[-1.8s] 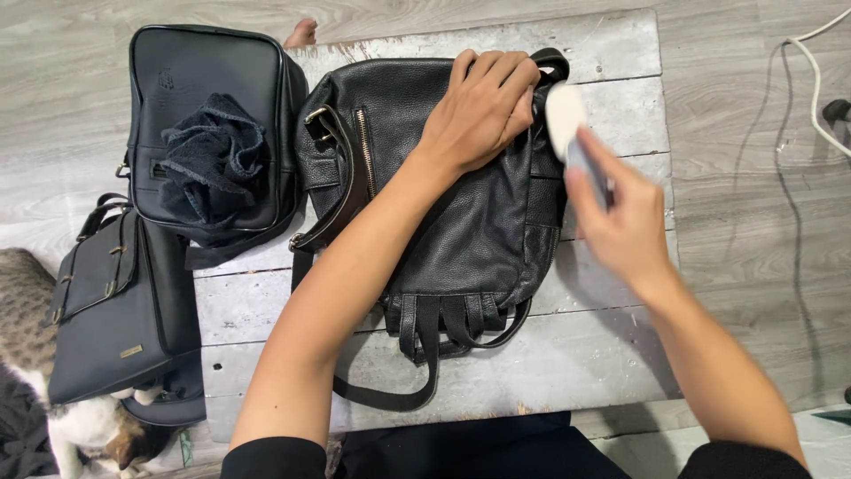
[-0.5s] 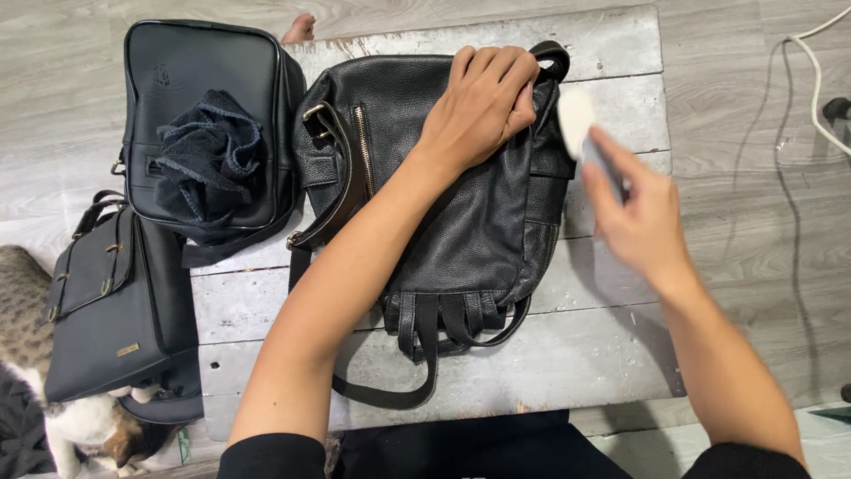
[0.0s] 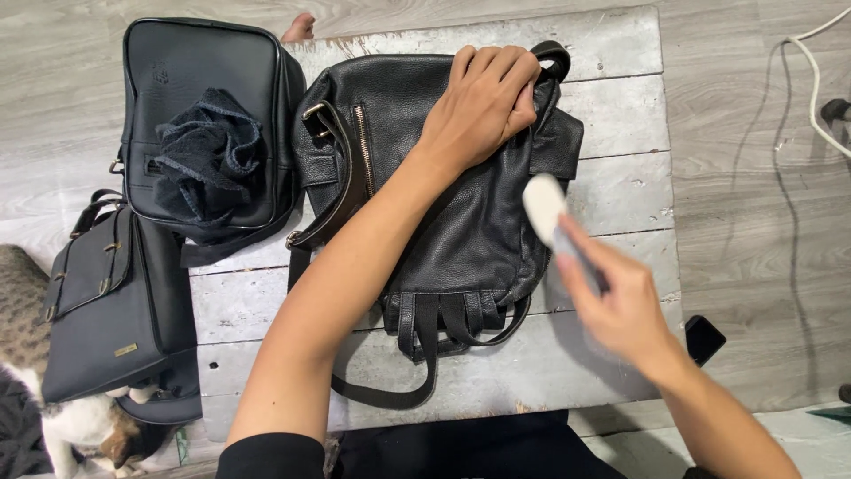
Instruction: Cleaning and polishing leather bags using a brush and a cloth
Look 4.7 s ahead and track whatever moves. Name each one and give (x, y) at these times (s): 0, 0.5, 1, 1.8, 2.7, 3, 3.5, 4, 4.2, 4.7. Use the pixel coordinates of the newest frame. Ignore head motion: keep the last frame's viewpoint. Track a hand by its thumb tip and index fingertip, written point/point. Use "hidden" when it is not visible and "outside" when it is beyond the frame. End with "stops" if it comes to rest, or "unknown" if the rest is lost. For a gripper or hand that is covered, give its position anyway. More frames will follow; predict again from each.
white and grey brush: (560, 230) (580, 161) (602, 173) (565, 199) (551, 224) (570, 175) (557, 249) (551, 266) (559, 238) (550, 249)
black leather backpack: (435, 190) (437, 190) (436, 189) (434, 189) (424, 174) stops
left hand: (527, 87)/(528, 82) (550, 101)/(526, 85) (553, 105)/(525, 85) (547, 97)/(530, 76) (509, 58)/(497, 38) (509, 57)/(496, 42) (510, 58)/(495, 43) stops
right hand: (561, 263)/(560, 220) (579, 191)/(582, 147) (598, 212)/(603, 171) (570, 225)/(567, 184) (556, 251)/(553, 209) (575, 209)/(573, 169) (565, 274)/(554, 233) (558, 293)/(549, 253) (564, 272)/(560, 232) (559, 279)/(553, 240)

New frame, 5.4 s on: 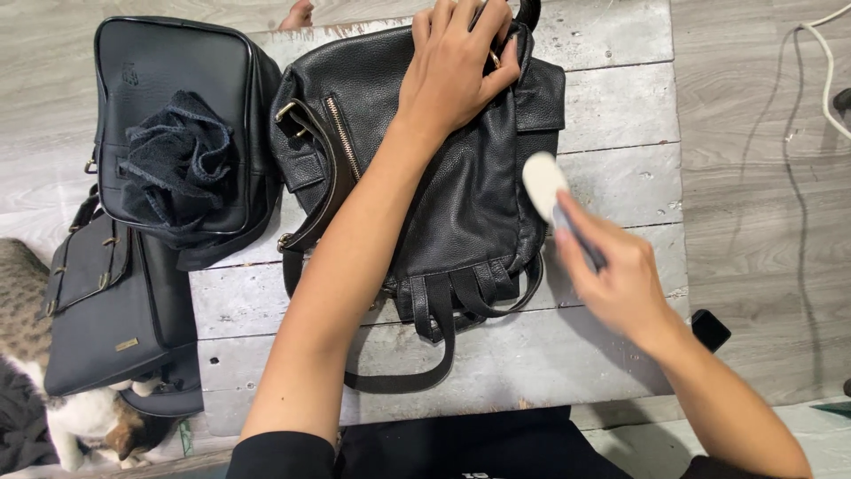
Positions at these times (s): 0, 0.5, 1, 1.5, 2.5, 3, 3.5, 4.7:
white and grey brush: (558, 210) (551, 261) (549, 202) (560, 231) (552, 235) (553, 259) (562, 175) (602, 184)
right hand: (561, 240)/(561, 199) (557, 289)/(553, 248) (556, 234)/(553, 192) (561, 260)/(559, 221) (556, 263)/(556, 225) (560, 287)/(555, 246) (564, 202)/(567, 163) (608, 212)/(609, 169)

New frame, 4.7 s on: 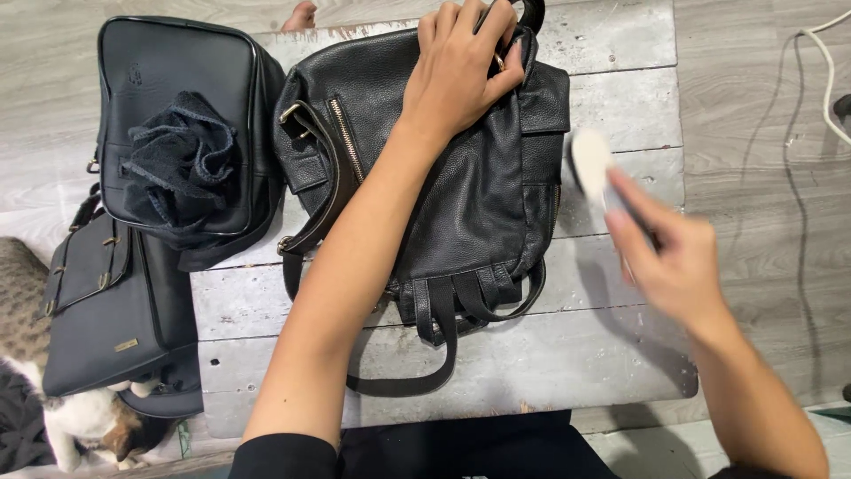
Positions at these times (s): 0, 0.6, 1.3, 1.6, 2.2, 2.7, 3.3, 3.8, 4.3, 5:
white and grey brush: (608, 189) (574, 116) (627, 126) (607, 116) (601, 120) stops
dark navy cloth: (179, 160) (179, 160) (179, 160) (179, 160) (195, 145) (595, 144) (656, 163) (591, 79) (535, 218) (540, 168)
left hand: (519, 51)/(505, 37) (514, 51)/(507, 32) (535, 59)/(533, 14) (543, 117)/(531, 63) (218, 161)/(169, 124) (536, 212)/(564, 148) (575, 75)/(592, 51) (522, 50)/(511, 28) (516, 52)/(502, 35) (516, 52)/(502, 31)
right hand: (613, 217)/(614, 174) (574, 139)/(575, 100) (604, 155)/(632, 106) (599, 142)/(614, 100) (591, 139)/(624, 103) (636, 188)/(586, 88) (697, 110)/(676, 103) (577, 94)/(615, 31) (544, 225)/(536, 185) (554, 184)/(543, 134)

